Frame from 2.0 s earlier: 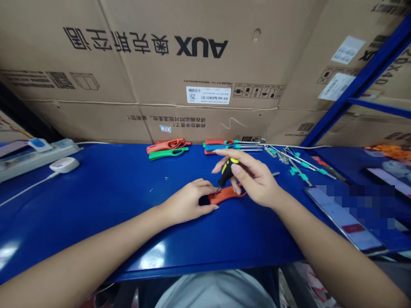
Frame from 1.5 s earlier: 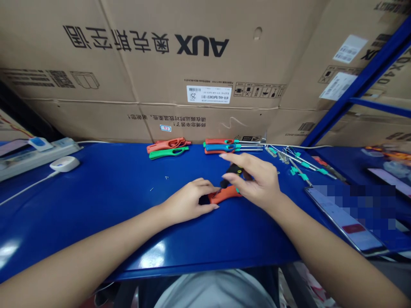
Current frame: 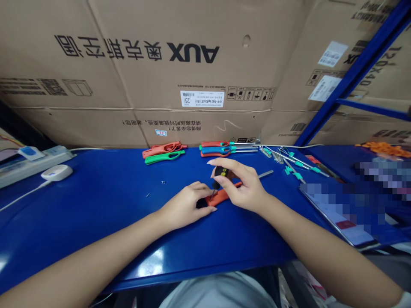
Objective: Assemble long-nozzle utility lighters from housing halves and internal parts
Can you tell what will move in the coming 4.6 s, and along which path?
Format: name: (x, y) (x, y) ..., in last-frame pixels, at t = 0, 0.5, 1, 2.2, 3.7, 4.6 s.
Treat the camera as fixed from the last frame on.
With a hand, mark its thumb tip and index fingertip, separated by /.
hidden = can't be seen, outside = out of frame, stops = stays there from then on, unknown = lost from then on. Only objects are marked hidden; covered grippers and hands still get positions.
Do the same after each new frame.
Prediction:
orange utility lighter: (222, 195) (221, 195) (218, 194) (220, 141) (220, 149) (222, 150)
blue utility lighter: (216, 150) (216, 150) (216, 150) (216, 150) (221, 161) (221, 159)
left hand: (216, 209)/(219, 198) (215, 208)/(218, 198) (215, 201)/(215, 199) (209, 143)/(209, 143) (210, 151)/(208, 149) (211, 162)/(211, 158)

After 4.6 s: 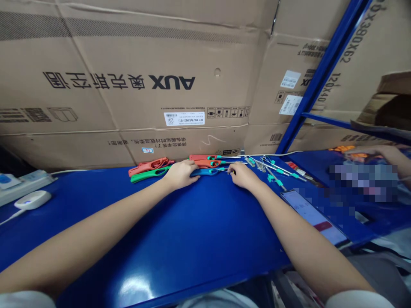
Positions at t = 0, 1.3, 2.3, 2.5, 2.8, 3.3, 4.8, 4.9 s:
green housing half: (148, 175) (148, 175) (148, 175) (148, 175) (148, 175) (148, 175) (192, 203) (194, 205)
green housing half: (148, 177) (148, 177) (148, 177) (148, 177) (148, 177) (148, 177) (195, 206) (197, 208)
left hand: (197, 176)/(197, 172) (198, 175)/(199, 173) (199, 176)/(204, 167) (199, 177)/(204, 168) (197, 176)/(202, 170) (198, 175)/(201, 169) (191, 207)/(192, 201) (194, 211)/(195, 202)
right hand: (232, 174)/(228, 174) (232, 176)/(228, 176) (230, 173)/(226, 162) (230, 173)/(226, 162) (240, 169)/(237, 168) (250, 174)/(248, 169) (204, 212)/(204, 201) (205, 213)/(206, 201)

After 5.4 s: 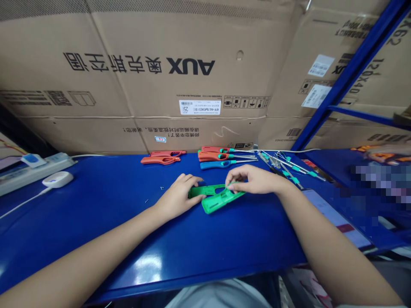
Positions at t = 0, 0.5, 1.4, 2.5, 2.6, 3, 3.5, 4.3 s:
green housing half: (222, 199) (216, 204) (213, 201) stops
green housing half: (205, 191) (211, 189) (212, 185) stops
metal nozzle tube with teal collar and white wires: hidden hidden hidden (233, 172) (232, 174) (228, 178) (227, 180) (228, 193)
left hand: (204, 196)/(205, 184) (206, 204)/(208, 196) (202, 200)/(208, 191) (207, 196)/(207, 189) (205, 192)/(204, 186) (205, 191)/(206, 190) (205, 189)/(209, 185) (207, 194)/(211, 191)
right hand: (227, 191)/(227, 191) (219, 196)/(221, 188) (280, 157)/(280, 156) (231, 174)/(232, 176) (231, 176)/(231, 177) (230, 180)/(229, 182) (229, 182)/(220, 180) (226, 193)/(226, 195)

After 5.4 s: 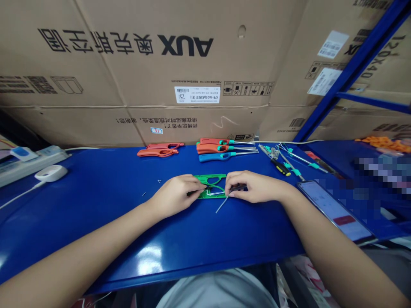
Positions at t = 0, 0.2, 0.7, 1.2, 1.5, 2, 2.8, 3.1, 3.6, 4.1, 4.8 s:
metal nozzle tube with teal collar and white wires: (231, 191) (231, 191) (231, 191) (231, 190) (231, 190) (233, 191) (233, 190) (231, 190) (233, 192) (232, 193) (250, 182)
right hand: (231, 195)/(228, 198) (232, 195)/(228, 198) (233, 195)/(228, 198) (233, 194)/(228, 198) (233, 193)/(226, 195) (230, 191)/(230, 193) (231, 189)/(234, 194) (233, 189)/(237, 196) (231, 193)/(232, 194) (232, 194)/(232, 193) (216, 197)/(215, 197)

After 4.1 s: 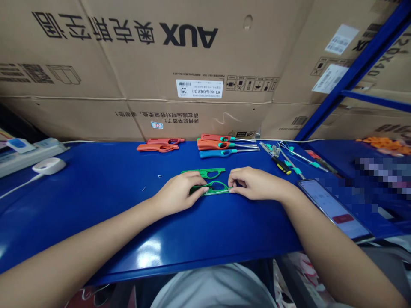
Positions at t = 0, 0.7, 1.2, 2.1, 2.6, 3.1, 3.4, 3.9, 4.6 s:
metal nozzle tube with teal collar and white wires: (232, 189) (251, 179) (251, 177) (246, 186) (246, 186) (246, 186) (246, 186) (246, 186) hidden
small teal trigger piece: hidden hidden hidden hidden hidden hidden (267, 147) (240, 161) (219, 179)
right hand: (232, 191)/(232, 190) (216, 193)/(215, 193) (217, 189)/(217, 188) (275, 159)/(275, 151) (267, 151)/(266, 145) (267, 152)/(265, 148) (268, 151)/(265, 151) (247, 161)/(243, 160) (226, 181)/(227, 183)

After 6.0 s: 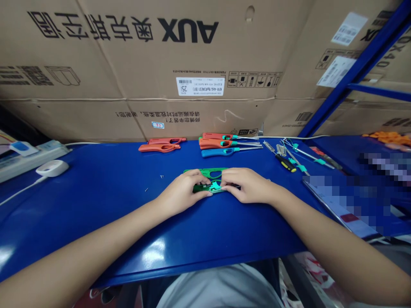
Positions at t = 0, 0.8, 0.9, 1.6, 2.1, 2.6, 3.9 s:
right hand: (223, 187)/(225, 192) (222, 188)/(224, 193) (223, 188)/(223, 192) (220, 191)/(221, 184) (220, 193)/(217, 181) (220, 191)/(214, 180) (215, 191)/(214, 187)

